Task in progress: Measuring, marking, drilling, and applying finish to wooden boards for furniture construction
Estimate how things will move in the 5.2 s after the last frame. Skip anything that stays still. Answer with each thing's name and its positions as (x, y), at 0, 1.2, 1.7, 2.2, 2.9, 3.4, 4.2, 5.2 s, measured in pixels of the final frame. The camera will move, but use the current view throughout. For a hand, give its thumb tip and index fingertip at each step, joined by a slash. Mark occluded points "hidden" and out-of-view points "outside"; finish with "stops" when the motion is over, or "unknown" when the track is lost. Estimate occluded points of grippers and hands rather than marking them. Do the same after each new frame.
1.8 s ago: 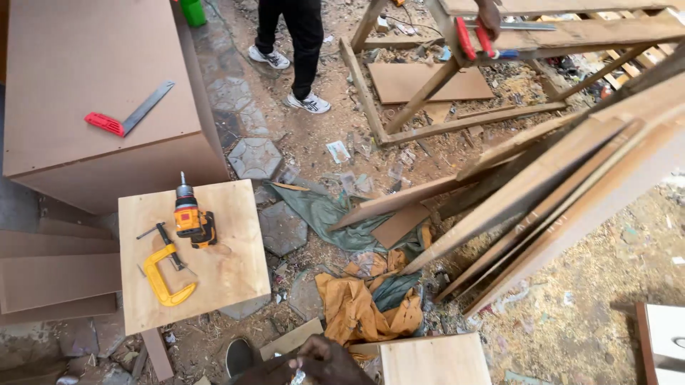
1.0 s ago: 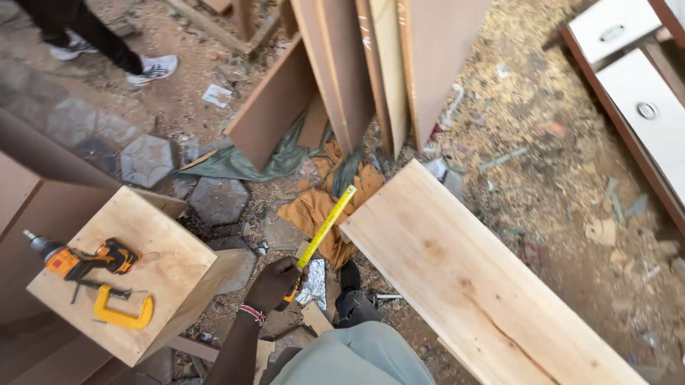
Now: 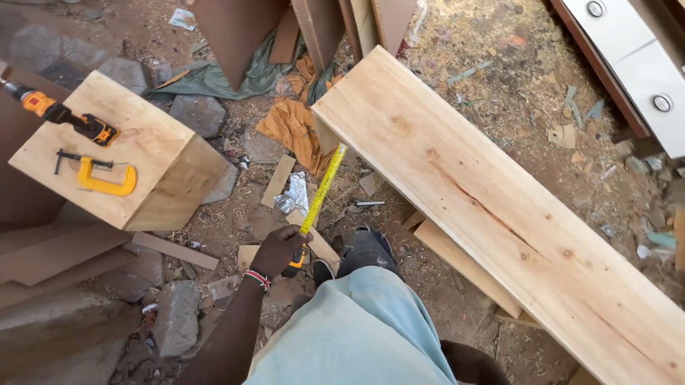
yellow and black tape measure: (294, 260) (397, 212) (396, 216) (396, 217) (430, 246) (393, 224) (319, 118) (309, 105)
yellow pencil: hidden hidden hidden hidden hidden (412, 157) (388, 119) (381, 127)
right hand: (462, 368)/(449, 357) (384, 192)/(373, 196) (381, 194)/(372, 199) (382, 202)/(369, 207) (416, 207)/(412, 212) (430, 136)/(421, 150) (380, 131)/(392, 138) (371, 134)/(387, 139)

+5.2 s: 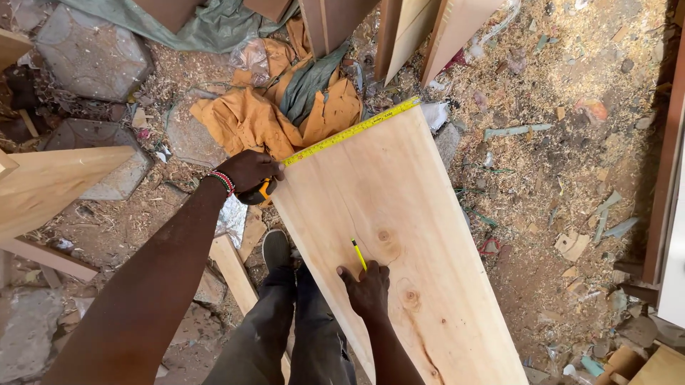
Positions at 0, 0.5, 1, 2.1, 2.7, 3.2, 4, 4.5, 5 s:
yellow and black tape measure: (257, 191) (246, 203) (246, 205) (248, 203) (252, 204) (249, 209) (250, 205) (251, 207) (254, 211)
yellow pencil: (360, 256) (360, 257) (369, 255) (338, 144) (345, 141) (344, 141) (339, 148) (345, 143) (364, 136)
left hand: (282, 166)/(278, 182) (269, 175)/(266, 190) (263, 172)/(258, 181) (263, 170)/(263, 180) (266, 169)/(262, 183) (264, 170)/(261, 185) (262, 168)/(262, 182) (261, 167)/(261, 183) (265, 173)/(263, 189)
right hand: (338, 269)/(361, 274) (338, 269)/(362, 276) (348, 260)/(356, 274) (311, 151)/(308, 146) (318, 150)/(315, 146) (318, 149)/(314, 145) (312, 151)/(307, 147) (315, 148)/(312, 145) (328, 140)/(329, 135)

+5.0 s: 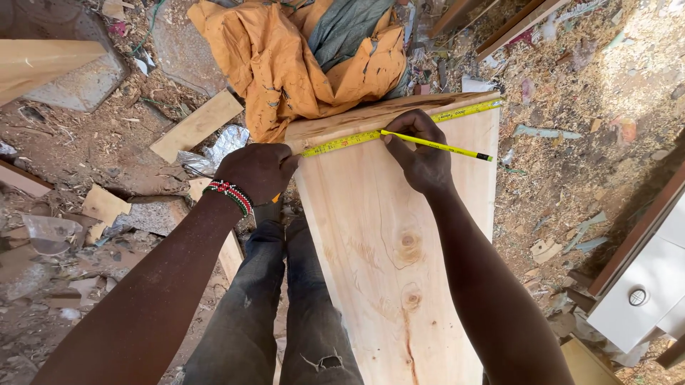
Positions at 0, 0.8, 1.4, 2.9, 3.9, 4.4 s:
yellow pencil: (436, 145) (407, 155) (433, 150) (541, 134) (405, 153) (407, 156)
right hand: (387, 137)/(390, 130) (365, 149)/(365, 144) (381, 139)/(386, 135) (507, 102)/(516, 104) (359, 147)/(360, 144) (361, 145)/(359, 144)

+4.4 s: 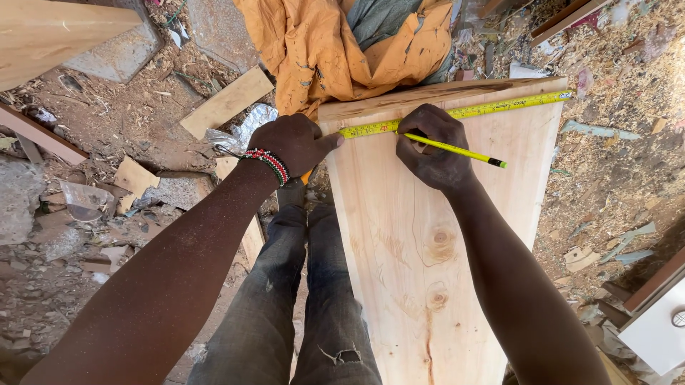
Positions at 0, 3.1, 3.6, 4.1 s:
yellow and black tape measure: (301, 175) outside outside outside
yellow pencil: (453, 149) hidden hidden outside
left hand: (340, 134)/(321, 150) outside outside outside

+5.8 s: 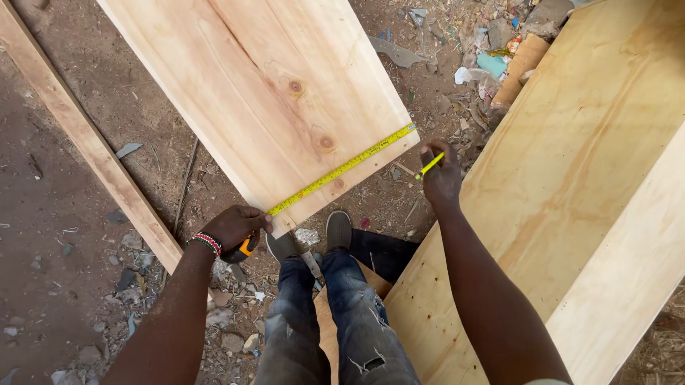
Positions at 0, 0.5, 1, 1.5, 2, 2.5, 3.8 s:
yellow and black tape measure: (242, 246) (236, 233) (216, 218) (218, 220) (225, 221) stops
yellow pencil: (430, 165) (416, 122) (403, 106) (397, 102) (316, 141) (317, 148) (318, 151)
left hand: (270, 220)/(269, 234) (265, 206)/(263, 222) (243, 188)/(241, 205) (240, 186)/(239, 205) (240, 181)/(240, 198) stops
right hand: (424, 150)/(427, 147) (410, 100)/(405, 105) (392, 84)/(388, 88) (389, 81)/(386, 85) (276, 147)/(275, 149) (286, 158)/(283, 153) (287, 159)/(284, 157)

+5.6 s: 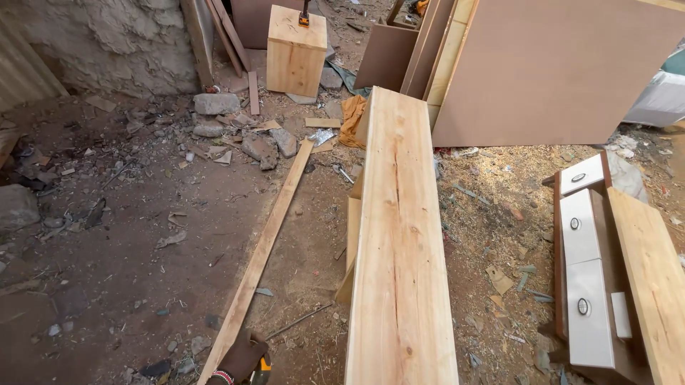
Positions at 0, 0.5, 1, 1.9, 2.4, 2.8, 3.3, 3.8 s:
yellow and black tape measure: (259, 369) (248, 281) (305, 200) (289, 45) outside outside outside outside
yellow pencil: hidden (305, 297) (318, 223) (299, 44) outside outside outside outside
left hand: (263, 350)/(260, 351) (259, 262)/(250, 274) (307, 176)/(309, 178) (287, 40)/(291, 53) outside outside outside outside

